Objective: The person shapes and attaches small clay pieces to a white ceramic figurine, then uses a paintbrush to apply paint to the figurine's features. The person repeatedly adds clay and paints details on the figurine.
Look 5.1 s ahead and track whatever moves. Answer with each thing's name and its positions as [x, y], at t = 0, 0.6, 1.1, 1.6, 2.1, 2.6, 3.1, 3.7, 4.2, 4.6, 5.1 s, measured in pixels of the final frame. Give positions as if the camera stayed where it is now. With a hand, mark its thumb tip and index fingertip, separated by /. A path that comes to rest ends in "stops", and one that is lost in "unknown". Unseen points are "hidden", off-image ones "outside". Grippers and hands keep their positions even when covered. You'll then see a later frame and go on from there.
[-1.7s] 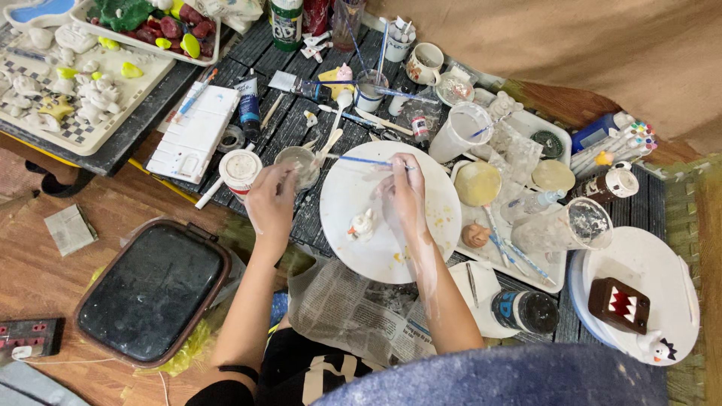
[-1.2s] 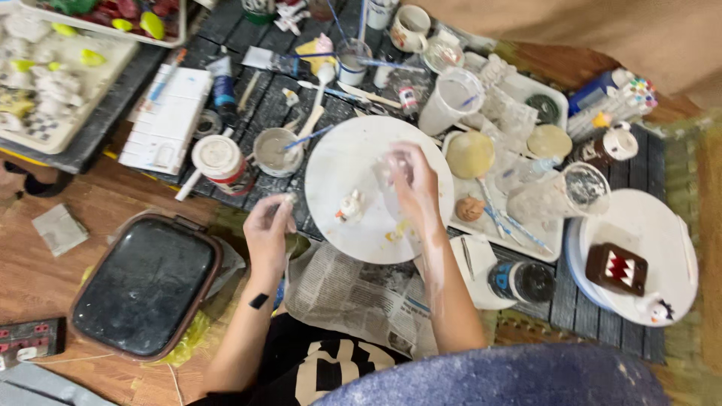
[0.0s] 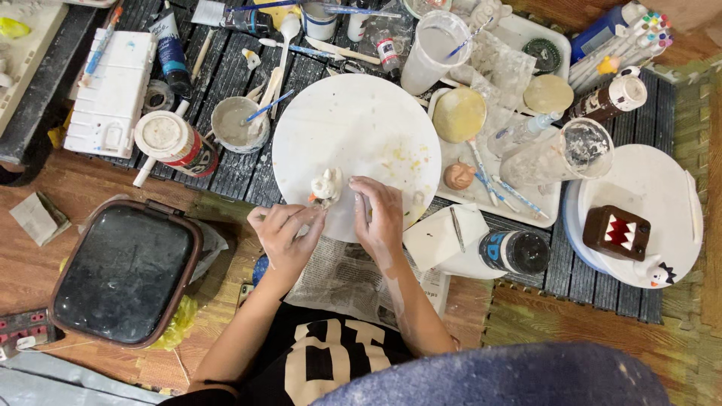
small white clay piece: [322, 206] [312, 220] [315, 219] [315, 215] [317, 208] [319, 207] [292, 192] [265, 178] [271, 171] stops
left hand: [323, 212]/[315, 214] [311, 223]/[312, 221] [313, 223]/[309, 220] [310, 218]/[302, 217] [311, 213]/[305, 209] [308, 213]/[303, 210] [291, 214]/[295, 207] [262, 185]/[255, 184] [271, 177]/[263, 173] [271, 177]/[263, 173] [266, 175]/[258, 172]
right hand: [358, 196]/[353, 184] [331, 231]/[326, 207] [333, 236]/[319, 218] [329, 236]/[322, 210] [322, 245]/[321, 207] [336, 235]/[325, 206] [355, 233]/[327, 216] [323, 112]/[295, 103] [292, 103]/[274, 82] [300, 136]/[277, 129] [308, 137]/[281, 136]

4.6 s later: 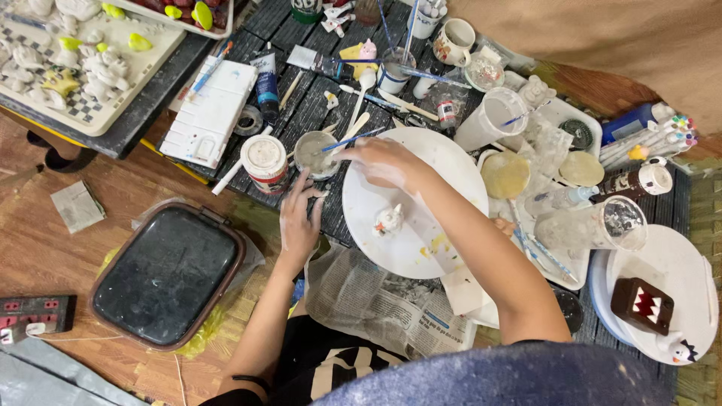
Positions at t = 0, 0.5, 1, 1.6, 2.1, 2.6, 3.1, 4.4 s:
small white clay piece: [325, 193] [323, 193] [322, 201] [369, 247] [371, 231] [375, 231] stops
left hand: [322, 199]/[317, 195] [319, 196]/[313, 192] [317, 206]/[314, 200] [364, 254]/[362, 249] [365, 240]/[360, 238] [369, 236]/[362, 240] [367, 240]/[365, 237] [375, 239]/[367, 233]
right hand: [356, 168]/[337, 159] [361, 170]/[337, 165] [384, 160]/[368, 147] [413, 238]/[422, 210] [400, 233]/[407, 214] [404, 233]/[411, 216] [408, 234]/[408, 219] [387, 243]/[396, 242]

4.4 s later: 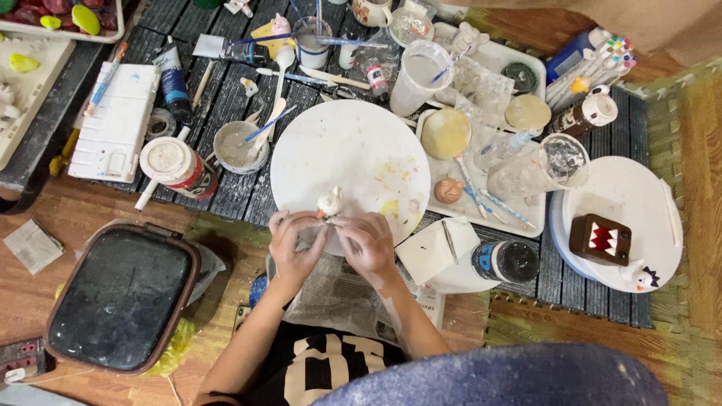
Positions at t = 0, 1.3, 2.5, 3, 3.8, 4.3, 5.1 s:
right hand: [341, 227]/[346, 225] [346, 218]/[352, 207] [334, 221]/[341, 204] [332, 219]/[342, 201] [333, 219]/[342, 196] [330, 215]/[336, 189] [332, 222]/[343, 187]

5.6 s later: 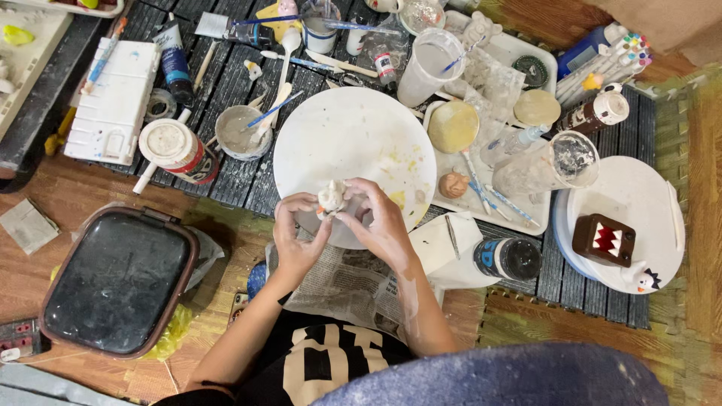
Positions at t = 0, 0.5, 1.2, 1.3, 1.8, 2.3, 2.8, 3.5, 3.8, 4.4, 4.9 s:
white figurine with orange detail: [331, 197] [336, 198] [333, 201] [332, 201] [316, 191] [340, 192] stops
left hand: [331, 218]/[311, 205] [340, 220]/[326, 190] [343, 220]/[324, 185] [342, 221]/[321, 183] [328, 208]/[298, 173] [348, 209]/[323, 173] [354, 211]/[328, 174] [345, 213]/[324, 175] stops
right hand: [341, 219]/[352, 183] [346, 215]/[354, 175] [374, 212]/[379, 190] [374, 208]/[376, 187] [363, 201]/[358, 184] [413, 199]/[422, 183] [365, 202]/[375, 171] [352, 207]/[360, 173] [352, 203]/[362, 173] [354, 203]/[363, 172] [361, 204]/[364, 180]

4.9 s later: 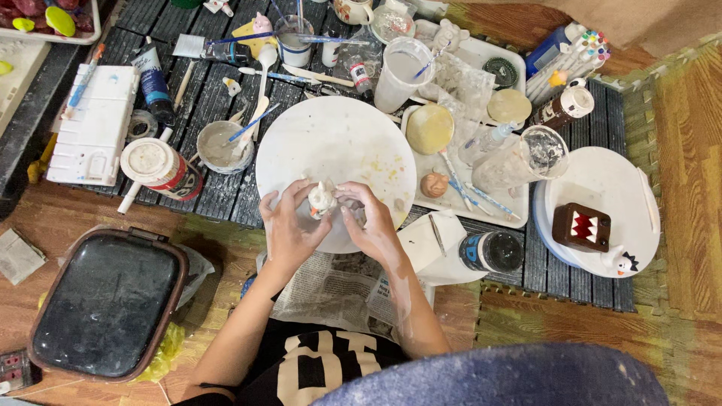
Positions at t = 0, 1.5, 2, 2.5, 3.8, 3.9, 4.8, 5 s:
right hand: [343, 210]/[343, 187] [339, 214]/[342, 188] [331, 212]/[339, 184] [328, 212]/[336, 184] [330, 211]/[335, 182] [331, 210]/[334, 182] stops

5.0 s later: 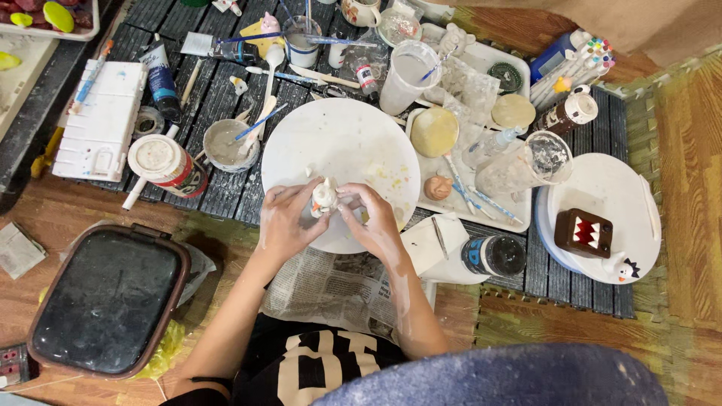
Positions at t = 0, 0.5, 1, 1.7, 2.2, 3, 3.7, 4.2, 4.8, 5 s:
thin blue paintbrush: [261, 122] [261, 122] [261, 122] [257, 137] [261, 149] [263, 124] [337, 116] [391, 205] [393, 202] [382, 206]
white figurine with orange detail: [324, 197] [324, 195] [332, 202] [332, 202] [332, 202] [337, 205] [330, 203] [320, 191] stops
left hand: [326, 217]/[319, 180] [327, 216]/[320, 179] [305, 231]/[286, 189] [296, 226]/[298, 195] [338, 241]/[314, 186] [341, 227]/[327, 199] [333, 222]/[318, 192] [322, 212]/[311, 184] [325, 214]/[311, 190] [325, 214]/[311, 190]
right hand: [339, 209]/[341, 190] [337, 207]/[341, 182] [312, 138]/[312, 106] [282, 140]/[250, 133] [265, 147]/[242, 148] [278, 132]/[273, 127] [364, 116]/[359, 114] [419, 205]/[413, 204] [419, 201]/[413, 200] [410, 203]/[405, 203]

